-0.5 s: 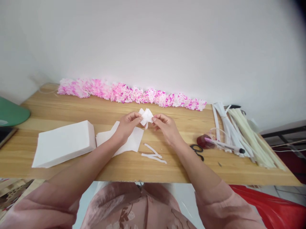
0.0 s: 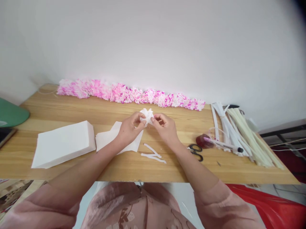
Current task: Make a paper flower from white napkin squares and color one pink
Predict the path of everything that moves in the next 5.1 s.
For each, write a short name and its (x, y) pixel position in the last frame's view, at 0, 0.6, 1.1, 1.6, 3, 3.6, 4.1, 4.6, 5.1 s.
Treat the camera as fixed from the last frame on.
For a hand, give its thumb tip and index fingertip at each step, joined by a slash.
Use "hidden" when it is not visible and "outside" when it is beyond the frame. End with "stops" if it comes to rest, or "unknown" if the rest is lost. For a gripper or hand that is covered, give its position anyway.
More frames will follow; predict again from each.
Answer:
white paper napkin flower: (146, 116) (145, 117) (145, 117) (145, 120) (145, 107) (148, 111) (146, 110) (148, 113) (149, 115)
left hand: (145, 122)/(145, 120) (145, 121)/(144, 124) (144, 120)/(143, 123) (146, 121)/(144, 122) (146, 113)/(143, 119) (146, 115)/(144, 120) (144, 115)/(140, 121) (148, 116)/(142, 123) (145, 114)/(142, 121)
right hand: (152, 119)/(151, 120) (149, 122)/(147, 123) (150, 120)/(150, 121) (150, 121)/(148, 123) (151, 111)/(148, 112) (153, 111)/(151, 112) (151, 114)/(148, 115) (152, 113)/(150, 116) (154, 110)/(153, 115)

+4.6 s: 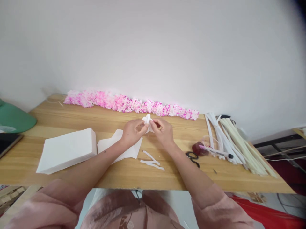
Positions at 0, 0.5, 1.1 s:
left hand: (147, 125)/(142, 131) (145, 123)/(142, 129) (142, 117)/(140, 123)

